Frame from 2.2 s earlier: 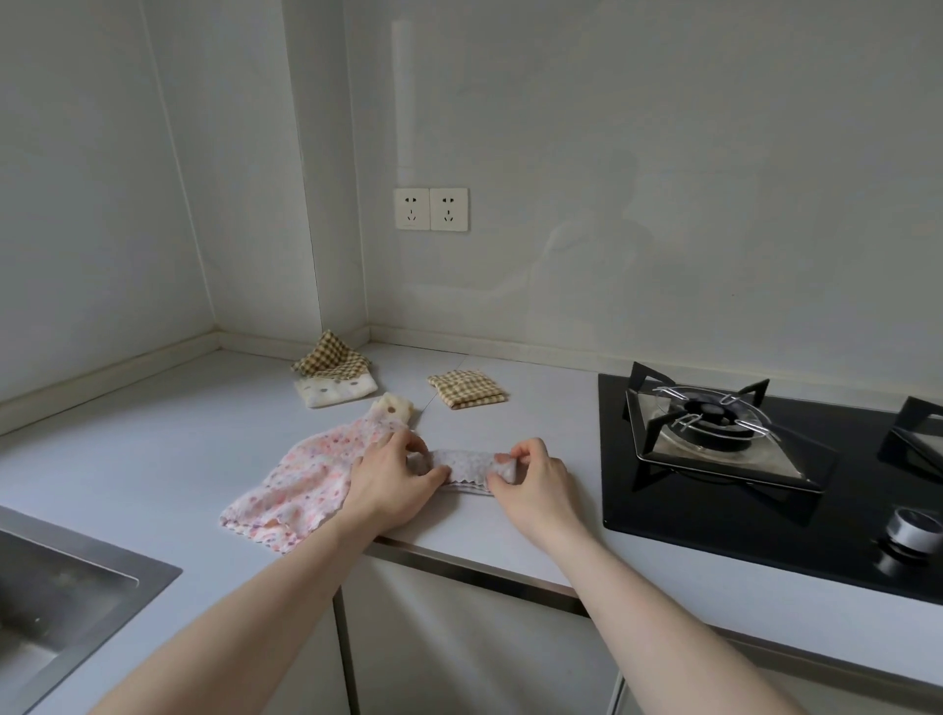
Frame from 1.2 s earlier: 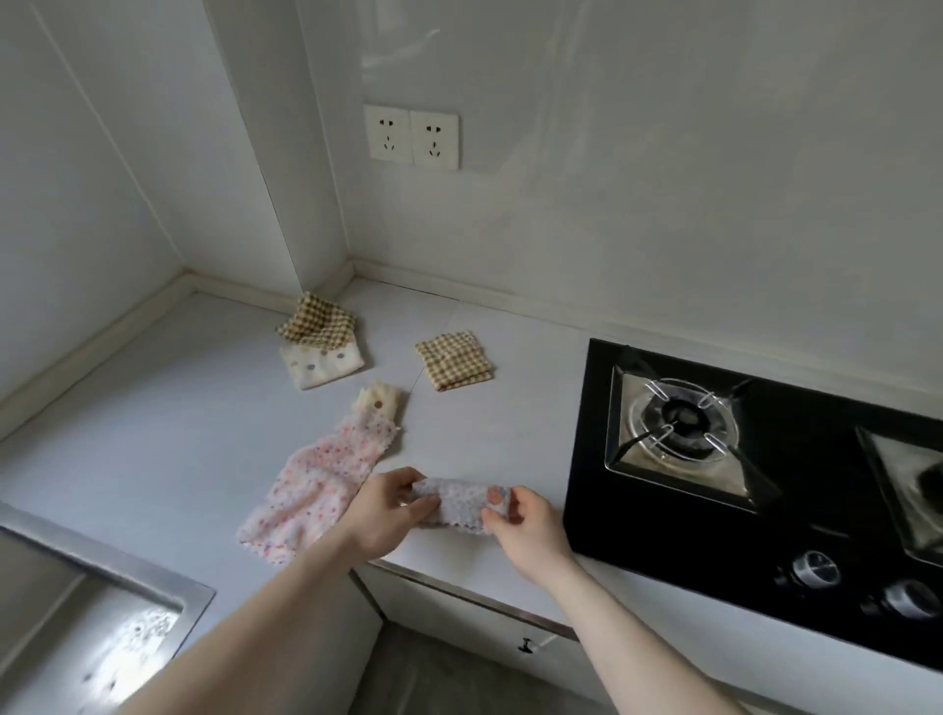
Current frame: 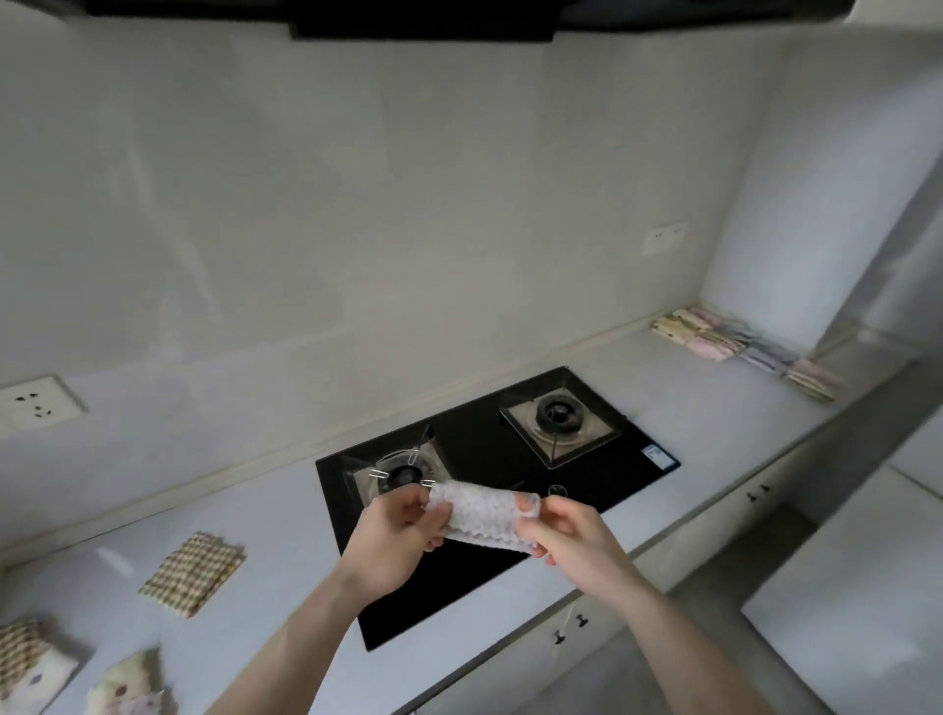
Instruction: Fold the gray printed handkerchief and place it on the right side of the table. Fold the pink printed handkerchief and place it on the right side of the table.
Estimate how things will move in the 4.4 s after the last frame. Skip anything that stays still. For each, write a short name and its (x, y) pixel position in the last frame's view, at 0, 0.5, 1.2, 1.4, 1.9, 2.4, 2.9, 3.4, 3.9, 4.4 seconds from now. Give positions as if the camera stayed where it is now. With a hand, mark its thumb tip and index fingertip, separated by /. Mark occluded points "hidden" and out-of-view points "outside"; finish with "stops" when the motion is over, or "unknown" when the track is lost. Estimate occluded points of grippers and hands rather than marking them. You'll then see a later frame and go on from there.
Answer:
gray printed handkerchief: (483, 516) (741, 454) (785, 373) (786, 357) (787, 354) (766, 363) (762, 361) (758, 360) (758, 360) hidden
left hand: (446, 504)/(440, 525) (700, 441)/(692, 458) (757, 356)/(744, 373) (761, 341)/(746, 355) (726, 341)/(727, 340) (720, 339)/(723, 338) (713, 347)/(720, 344) (709, 369)/(714, 366) (656, 484)/(649, 476) (597, 673)/(591, 659)
right hand: (515, 522)/(516, 521) (765, 469)/(775, 479) (800, 394)/(801, 402) (800, 376)/(800, 387) (799, 371)/(797, 376) (780, 377)/(772, 377) unknown

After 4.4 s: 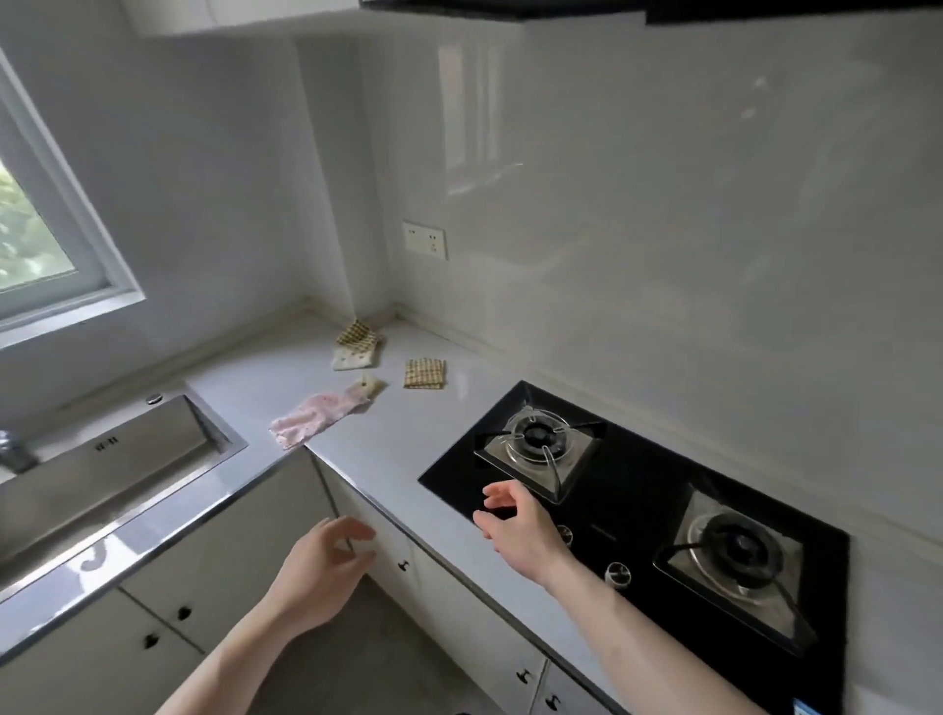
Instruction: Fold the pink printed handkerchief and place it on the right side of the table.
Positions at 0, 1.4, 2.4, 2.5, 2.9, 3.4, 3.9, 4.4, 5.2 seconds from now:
pink printed handkerchief: (312, 417) (312, 417) (307, 426) (306, 427) (312, 427) (312, 380) (322, 439) (351, 403) (341, 462)
left hand: (373, 553)/(378, 540) (325, 358)/(324, 352) (322, 400)/(325, 394) (315, 408)/(328, 395) (330, 395)/(323, 399) (316, 345)/(306, 353) (325, 392)/(308, 389) (335, 353)/(333, 353) (314, 460)/(313, 457)
right hand: (476, 514)/(483, 495) (359, 359)/(364, 350) (336, 406)/(354, 403) (336, 409)/(347, 413) (363, 399)/(361, 405) (365, 352)/(364, 359) (389, 389)/(379, 389) (424, 374)/(415, 372) (403, 468)/(394, 470)

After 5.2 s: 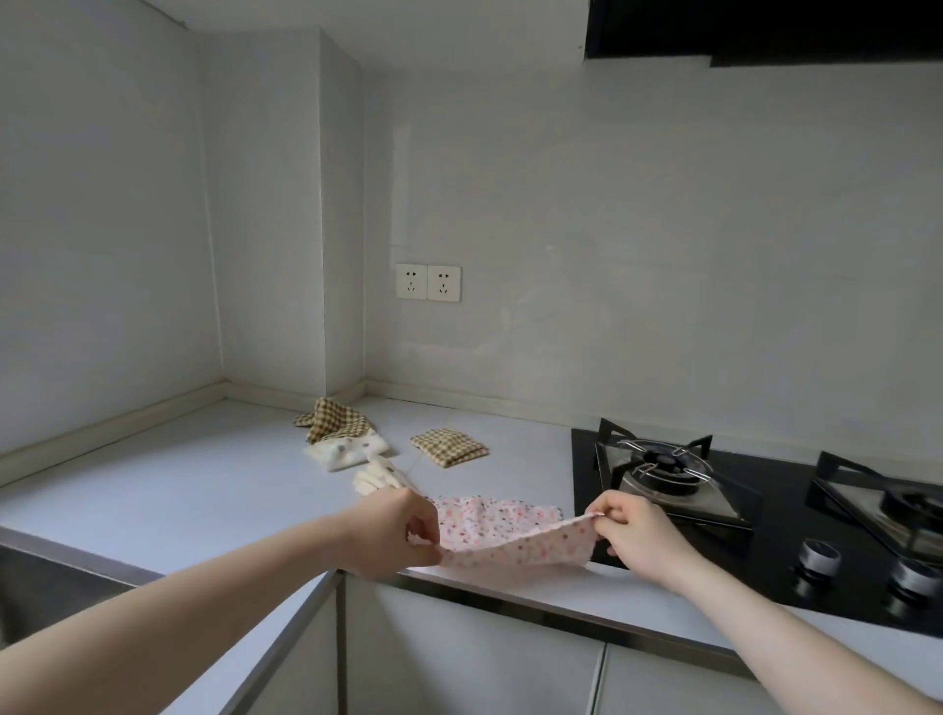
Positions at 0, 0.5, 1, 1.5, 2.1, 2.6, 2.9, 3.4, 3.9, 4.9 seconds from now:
pink printed handkerchief: (504, 534) (503, 534) (498, 519) (514, 520) (515, 525) (518, 540) (508, 539) (477, 543) stops
left hand: (441, 549)/(433, 547) (437, 507)/(432, 508) (437, 475)/(435, 480) (489, 520)/(488, 493) (504, 551)/(491, 510) (452, 522)/(450, 503) (448, 515)/(449, 503) (432, 509)/(443, 492) (443, 510)/(446, 499) (448, 517)/(448, 516)
right hand: (594, 520)/(584, 528) (592, 507)/(582, 507) (572, 494)/(563, 494) (541, 506)/(551, 496) (564, 501)/(564, 488) (586, 510)/(595, 522) (571, 506)/(579, 487) (478, 486)/(492, 471) (494, 497)/(498, 481) (506, 529)/(501, 503)

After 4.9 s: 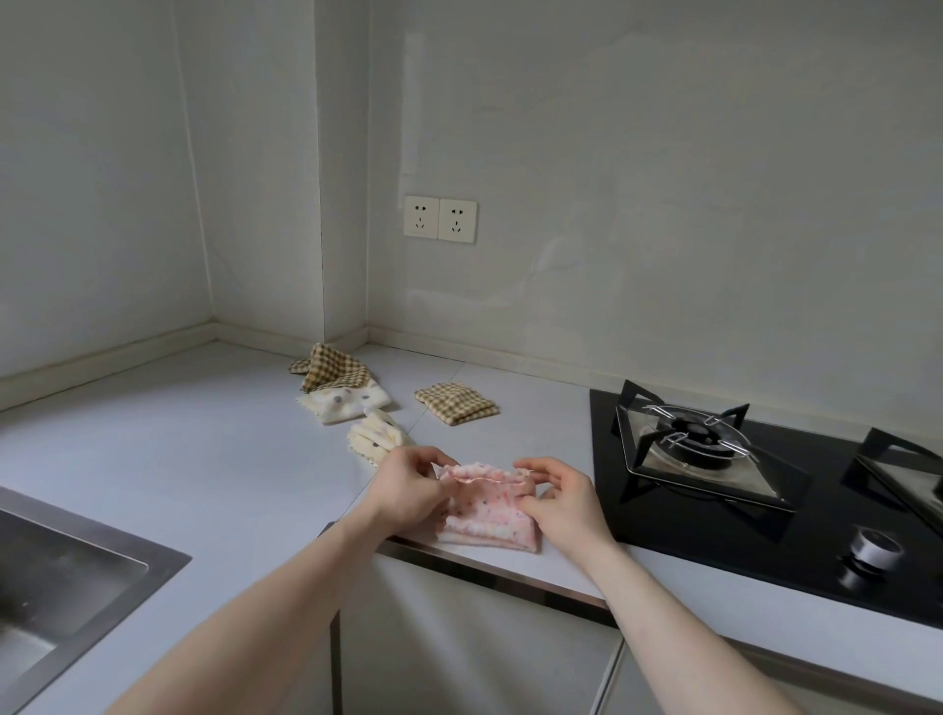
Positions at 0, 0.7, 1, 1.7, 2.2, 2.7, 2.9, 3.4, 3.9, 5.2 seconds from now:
pink printed handkerchief: (486, 507) (488, 492) (487, 496) (491, 496) (568, 366) (778, 266) outside outside outside outside
left hand: (454, 483)/(454, 482) (446, 489)/(459, 486) (455, 484)/(457, 494) (464, 494)/(457, 487) (535, 341)/(520, 372) (726, 241)/(699, 250) (911, 233)/(886, 253) outside outside outside
right hand: (519, 500)/(515, 470) (523, 496)/(516, 491) (524, 486)/(524, 505) (514, 511)/(517, 485) (605, 373)/(602, 376) (837, 271)/(825, 290) outside outside outside outside

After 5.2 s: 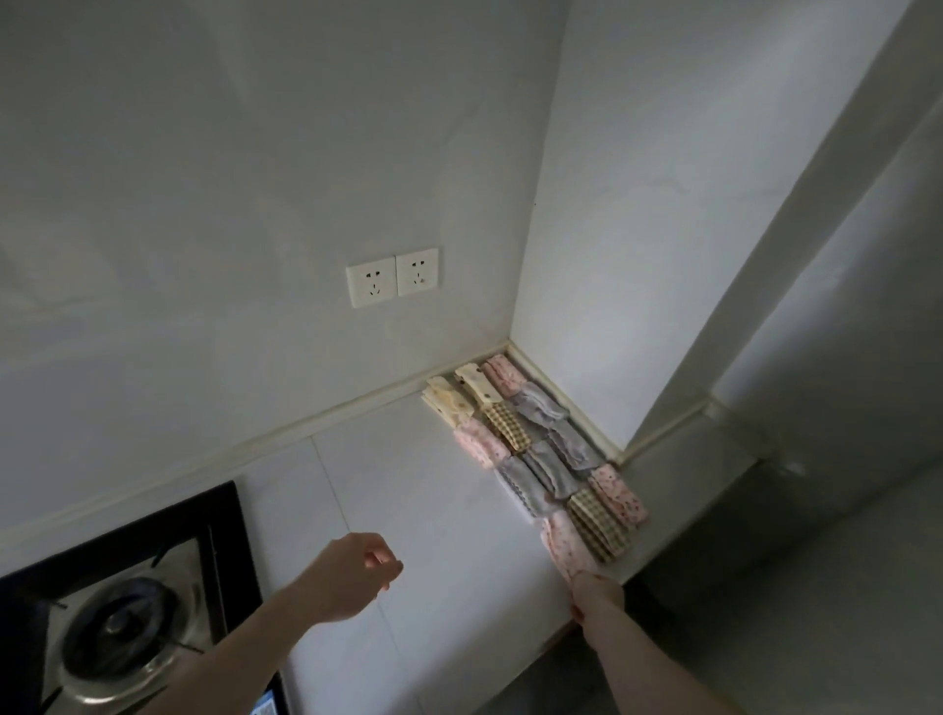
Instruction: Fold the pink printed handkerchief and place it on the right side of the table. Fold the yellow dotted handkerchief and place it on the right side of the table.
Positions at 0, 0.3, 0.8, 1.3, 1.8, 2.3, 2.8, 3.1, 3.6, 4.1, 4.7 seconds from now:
left hand: (397, 564)/(393, 573) (418, 569)/(413, 579) (412, 591)/(411, 600) outside unknown
right hand: (569, 578)/(576, 591) (574, 575)/(610, 579) (571, 567)/(603, 556) (288, 688)/(289, 636) outside unknown

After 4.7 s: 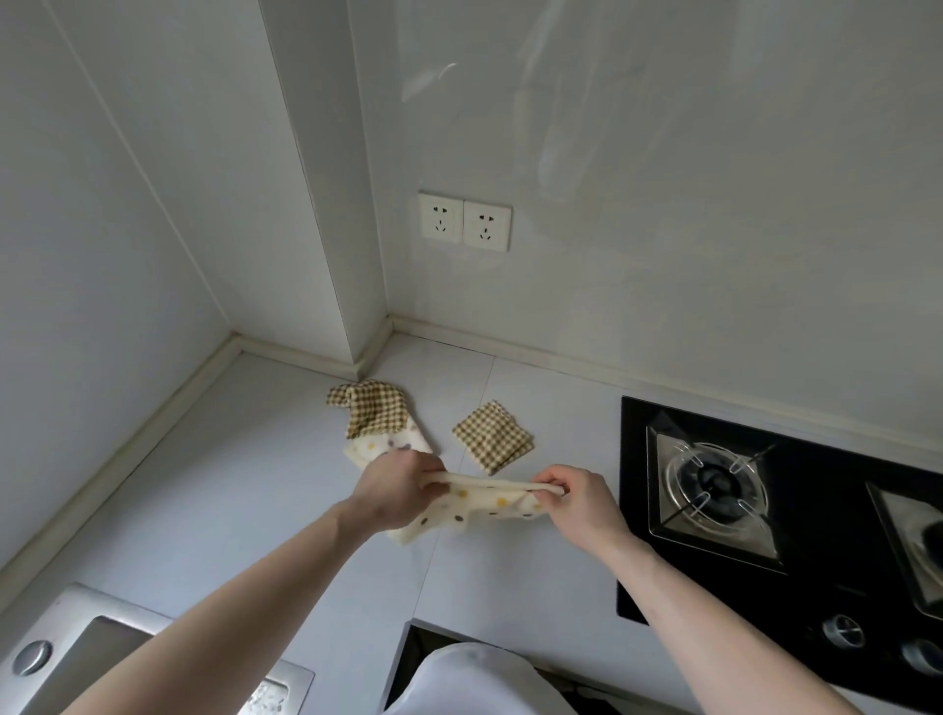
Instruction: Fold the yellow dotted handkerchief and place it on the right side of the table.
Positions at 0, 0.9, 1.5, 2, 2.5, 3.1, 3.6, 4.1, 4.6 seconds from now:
yellow dotted handkerchief: (474, 504) (490, 581) (492, 591) (471, 582) (453, 582) (469, 593) (475, 572) (484, 578) (482, 577)
left hand: (447, 478)/(443, 478) (430, 600)/(434, 596) (433, 588)/(427, 562) (413, 589)/(438, 572) (418, 572)/(420, 555) (449, 569)/(452, 551) (451, 549)/(456, 539) (459, 605)/(473, 570) (449, 568)/(450, 562)
right hand: (538, 493)/(533, 493) (566, 624)/(556, 614) (541, 594)/(544, 599) (491, 560)/(496, 558) (458, 577)/(454, 570) (486, 572)/(502, 545) (500, 554)/(496, 553) (517, 586)/(508, 580) (503, 585)/(499, 588)

